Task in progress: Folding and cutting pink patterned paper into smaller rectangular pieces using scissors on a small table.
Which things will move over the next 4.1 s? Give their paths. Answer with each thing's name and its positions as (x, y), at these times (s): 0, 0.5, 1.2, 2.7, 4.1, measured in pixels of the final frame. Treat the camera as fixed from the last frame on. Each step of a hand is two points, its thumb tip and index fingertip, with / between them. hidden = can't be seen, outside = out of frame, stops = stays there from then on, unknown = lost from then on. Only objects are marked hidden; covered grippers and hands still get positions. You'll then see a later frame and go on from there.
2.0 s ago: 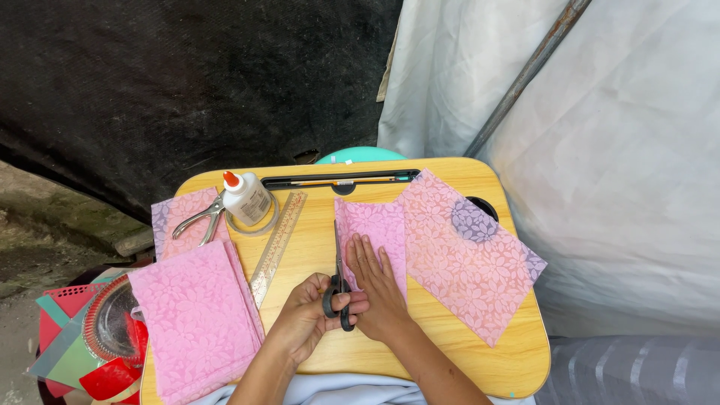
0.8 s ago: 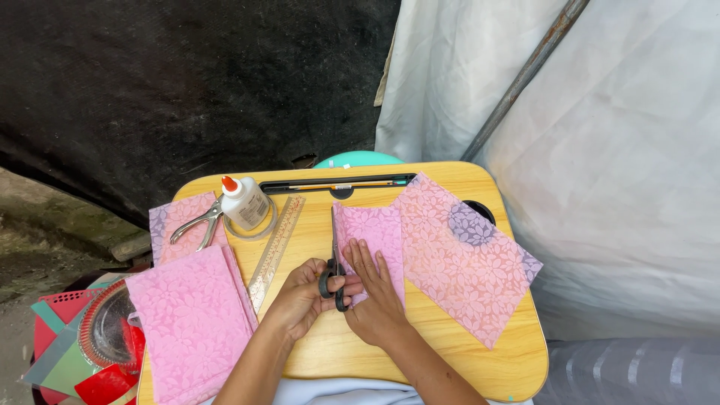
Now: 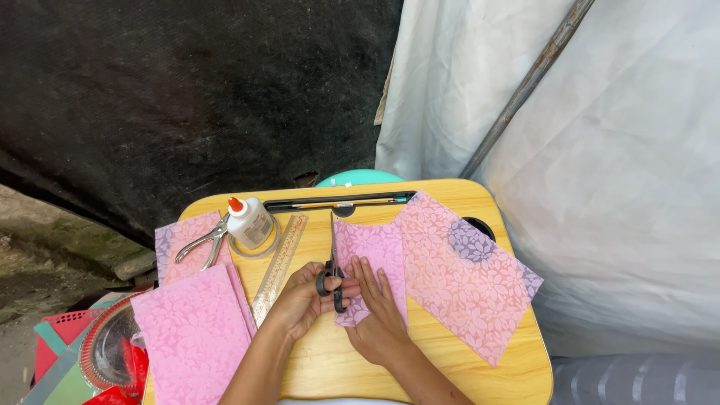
black-handled scissors: (334, 264) (336, 256) (313, 245) (314, 262) (314, 262)
pink patterned paper piece: (370, 272) (373, 271) (383, 264) (204, 329) (202, 330)
pink floral paper sheet: (466, 276) (466, 276) (466, 276) (466, 276) (395, 299)
left hand: (336, 278)/(331, 271) (338, 272)/(327, 266) (305, 269)/(300, 257) (176, 300)/(138, 282) (361, 280)/(355, 279)
right hand: (342, 312)/(350, 268) (343, 312)/(344, 271) (363, 299)/(361, 258) (340, 322)/(341, 287) (431, 279)/(452, 247)

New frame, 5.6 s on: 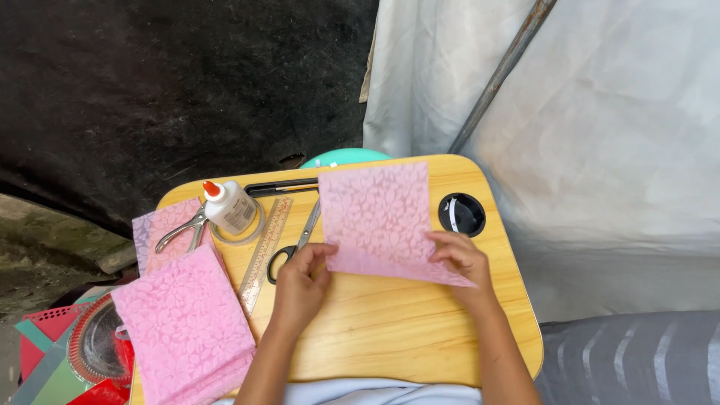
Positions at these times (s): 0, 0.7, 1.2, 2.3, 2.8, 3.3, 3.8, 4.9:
pink floral paper sheet: (380, 225) (368, 242) (368, 246) (381, 258) (361, 254) (347, 274) (349, 271) (364, 239)
left hand: (325, 275)/(333, 252) (332, 288)/(315, 263) (330, 291)/(328, 278) (335, 294)/(339, 282) (336, 276)/(279, 244) (318, 280)/(294, 250) (320, 279)/(299, 248) (333, 257)/(314, 233)
right hand: (432, 256)/(428, 263) (423, 262)/(430, 237) (423, 261)/(423, 241) (377, 238)/(379, 216) (387, 240)/(403, 229) (377, 257)/(391, 250) (378, 266)/(378, 260) (391, 226)/(399, 191)

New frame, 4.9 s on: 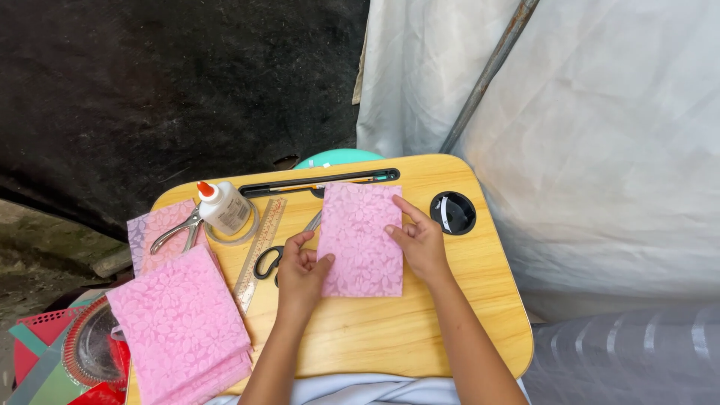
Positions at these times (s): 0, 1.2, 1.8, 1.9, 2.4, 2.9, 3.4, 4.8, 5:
black-handled scissors: (288, 247) (288, 247) (288, 247) (288, 247) (288, 247) (287, 244) (304, 340) (327, 332) (326, 328)
left hand: (331, 259)/(312, 235) (342, 270)/(350, 238) (340, 265)/(344, 235) (338, 264)/(343, 234) (310, 233)/(311, 208) (283, 263)/(279, 257) (306, 379)/(317, 353) (336, 364)/(341, 344) (337, 362)/(347, 338)
right hand: (389, 228)/(396, 193) (398, 240)/(395, 205) (339, 251)/(348, 219) (339, 252)/(348, 219) (338, 255)/(345, 219) (339, 255)/(337, 223) (340, 254)/(339, 222) (348, 254)/(351, 221) (346, 253)/(349, 223)

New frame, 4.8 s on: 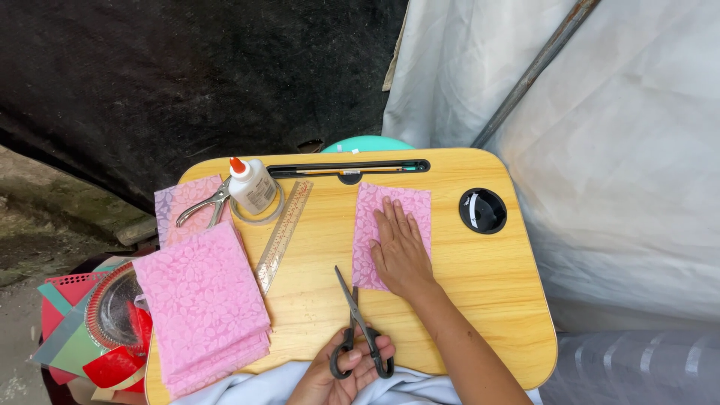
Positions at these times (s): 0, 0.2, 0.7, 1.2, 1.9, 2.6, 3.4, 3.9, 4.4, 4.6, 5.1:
black-handled scissors: (358, 321) (360, 316) (360, 317) (367, 324) (378, 321) (383, 308) (378, 304) (380, 286) (379, 281) (376, 270) (379, 255)
left hand: (357, 352)/(361, 333) (359, 351)/(369, 327) (361, 350)/(366, 328) (369, 358)/(373, 328) (381, 361)/(382, 331) (383, 347)/(392, 308) (378, 343)/(388, 316) (376, 327)/(378, 302) (376, 328)/(364, 320) (369, 316)/(366, 303) (370, 307)/(373, 291)
right hand: (375, 243)/(380, 210) (373, 242)/(378, 212) (368, 267)/(378, 220) (363, 306)/(376, 222) (376, 275)/(376, 222) (376, 282)/(375, 223) (379, 281)/(376, 222) (371, 282)/(377, 224) (377, 280)/(376, 223) (381, 281)/(376, 224) (373, 281)/(377, 221)

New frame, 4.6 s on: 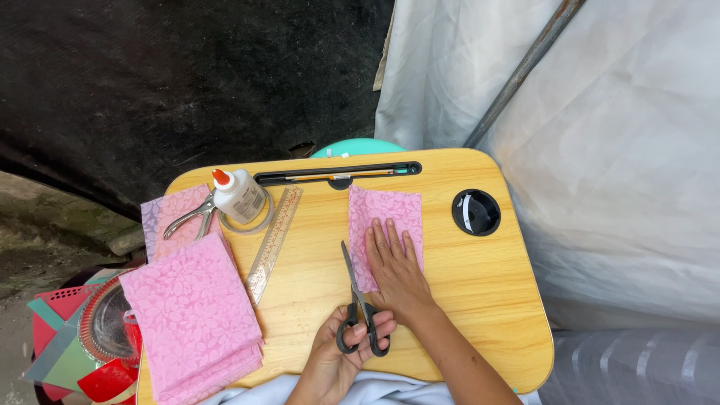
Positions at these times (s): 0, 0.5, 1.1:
black-handled scissors: (358, 297) (356, 287) (354, 273)
left hand: (363, 329)/(360, 314) (363, 320)/(366, 302) (355, 297)/(356, 286)

